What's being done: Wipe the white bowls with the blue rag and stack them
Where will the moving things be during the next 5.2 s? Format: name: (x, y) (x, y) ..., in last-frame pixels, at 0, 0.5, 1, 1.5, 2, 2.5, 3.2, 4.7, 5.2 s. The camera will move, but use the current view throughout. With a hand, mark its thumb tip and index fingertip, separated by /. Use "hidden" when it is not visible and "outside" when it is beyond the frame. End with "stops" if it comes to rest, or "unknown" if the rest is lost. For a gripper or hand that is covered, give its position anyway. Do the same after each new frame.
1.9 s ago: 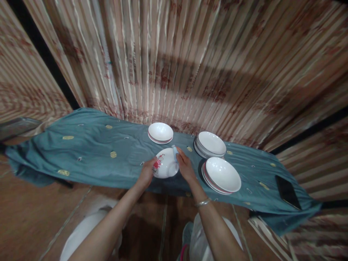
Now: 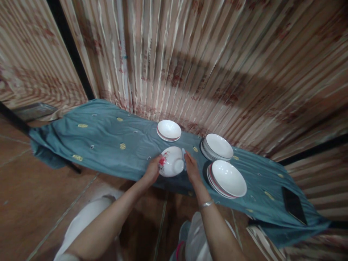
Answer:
white bowl with red flowers: (171, 162) (173, 164) (169, 163) (165, 165) (164, 163) (169, 158) (172, 162) (168, 163) (167, 162)
blue rag: (184, 157) (179, 156) (181, 161) (176, 165) (171, 171) (171, 160) (175, 154) (180, 160) (179, 159)
left hand: (163, 155)/(166, 157) (167, 157)/(168, 163) (160, 156)/(163, 157) (156, 157)/(159, 157) (152, 156)/(158, 155) (159, 149)/(164, 155) (166, 151)/(171, 161) (159, 152)/(161, 155) (156, 154)/(163, 151)
right hand: (184, 153)/(181, 149) (181, 155)/(176, 147) (183, 157)/(180, 153) (175, 168)/(177, 159) (167, 183)/(168, 168) (166, 179)/(159, 165) (174, 160)/(171, 150) (182, 157)/(179, 153) (180, 160)/(178, 154)

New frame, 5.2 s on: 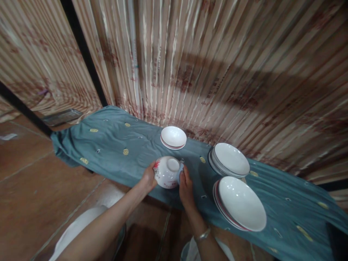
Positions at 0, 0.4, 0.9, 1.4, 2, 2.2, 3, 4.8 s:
white bowl with red flowers: (167, 172) (171, 177) (169, 177) (169, 174) (166, 171) (169, 173) (176, 181) (164, 176)
blue rag: (181, 170) (184, 171) (180, 172) (180, 174) (169, 184) (174, 180) (181, 170) hidden
left hand: (157, 162)/(164, 160) (159, 170)/(167, 167) (157, 169)/(165, 164) (162, 166)/(166, 164) (159, 164)/(164, 165) unknown
right hand: (182, 172)/(181, 164) (185, 172)/(182, 165) (182, 171)/(179, 165) (179, 177)/(184, 166) (168, 194)/(173, 178) (169, 194)/(169, 179) (183, 171)/(180, 159) unknown

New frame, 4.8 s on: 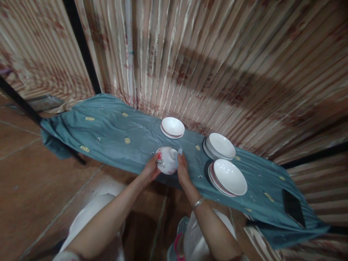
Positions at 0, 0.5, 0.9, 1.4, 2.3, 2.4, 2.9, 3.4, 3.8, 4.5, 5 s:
white bowl with red flowers: (167, 160) (165, 160) (166, 156) (165, 155) (173, 153) (174, 152) (179, 160) stops
blue rag: hidden (177, 156) (172, 161) (170, 159) (175, 154) (175, 155) (179, 153) (183, 155) (179, 152) (183, 153) (183, 152)
left hand: (159, 154)/(164, 152) (156, 153)/(163, 150) (156, 152)/(163, 149) (155, 152)/(163, 151) (171, 153)/(174, 154) (172, 154)/(174, 154) (178, 161)/(180, 154) (180, 162)/(183, 156) (177, 158)/(179, 156) (174, 155)/(175, 159) (173, 155)/(174, 159)

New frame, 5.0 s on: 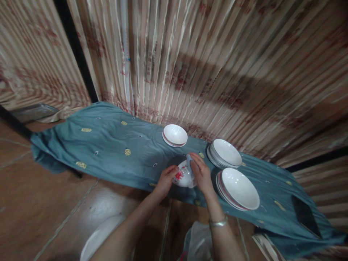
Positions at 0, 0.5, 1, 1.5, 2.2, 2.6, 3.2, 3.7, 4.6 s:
white bowl with red flowers: (185, 175) (182, 168) (178, 166) (177, 168) (177, 168) (177, 167) (180, 164) (187, 164) (183, 172)
blue rag: (190, 164) (196, 164) (192, 167) (190, 169) (186, 175) (183, 177) (184, 172) (189, 166) (184, 167)
left hand: (180, 168)/(180, 172) (172, 164)/(173, 166) (168, 162)/(171, 162) (168, 163)/(172, 160) (167, 161)/(173, 157) (168, 159)/(172, 158) (172, 161)/(176, 161) (178, 162)/(183, 164) (180, 170)/(185, 168)
right hand: (191, 162)/(187, 155) (197, 160)/(193, 156) (195, 164)/(192, 159) (192, 168)/(192, 161) (187, 174)/(189, 167) (183, 181)/(188, 168) (178, 186)/(177, 171) (181, 181)/(177, 167) (184, 174)/(182, 160)

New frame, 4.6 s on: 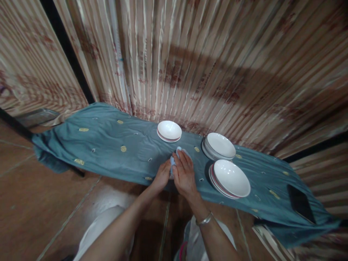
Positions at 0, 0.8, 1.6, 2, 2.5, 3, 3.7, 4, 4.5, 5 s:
white bowl with red flowers: (175, 165) (177, 168) (178, 165) (174, 163) (170, 165) (169, 165) (169, 162) (169, 159) (173, 158) (173, 160)
blue rag: (175, 159) (180, 158) (190, 161) (188, 164) (183, 167) (180, 167) (172, 171) (172, 171) (173, 163) (173, 158)
left hand: (172, 163)/(177, 161) (173, 164)/(175, 164) (169, 161)/(173, 163) (164, 157)/(170, 158) (159, 158)/(165, 157) (158, 158)/(165, 155) (158, 156)/(165, 154) (158, 155)/(164, 153) (165, 154)/(170, 156) (169, 156)/(173, 158)
right hand: (175, 166)/(173, 154) (181, 162)/(178, 152) (190, 156)/(187, 151) (189, 159)/(186, 155) (185, 162)/(183, 157) (180, 167)/(182, 159) (172, 179)/(174, 164) (171, 182)/(170, 167) (174, 172)/(170, 160) (175, 162)/(174, 151)

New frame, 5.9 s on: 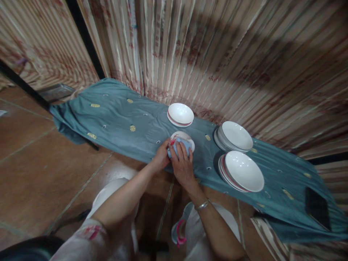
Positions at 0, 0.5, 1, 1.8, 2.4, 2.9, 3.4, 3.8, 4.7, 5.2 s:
white bowl with red flowers: (182, 143) (186, 143) (184, 151) (182, 148) (180, 146) (180, 141) (190, 144) (183, 143) (186, 150) (187, 150)
blue rag: (181, 146) (187, 149) (186, 147) (189, 152) (190, 154) (179, 163) (183, 169) (183, 169) (201, 150) (201, 147)
left hand: (171, 139)/(175, 140) (171, 140)/(175, 141) (183, 141)/(184, 149) (172, 138)/(177, 141) (168, 138)/(175, 137) (170, 131)/(177, 136) (193, 152)/(191, 150) (187, 155)/(188, 155) (187, 165)/(193, 163) (189, 167)/(173, 137)
right hand: (173, 158)/(169, 146) (177, 160)/(171, 149) (187, 150)/(186, 138) unknown

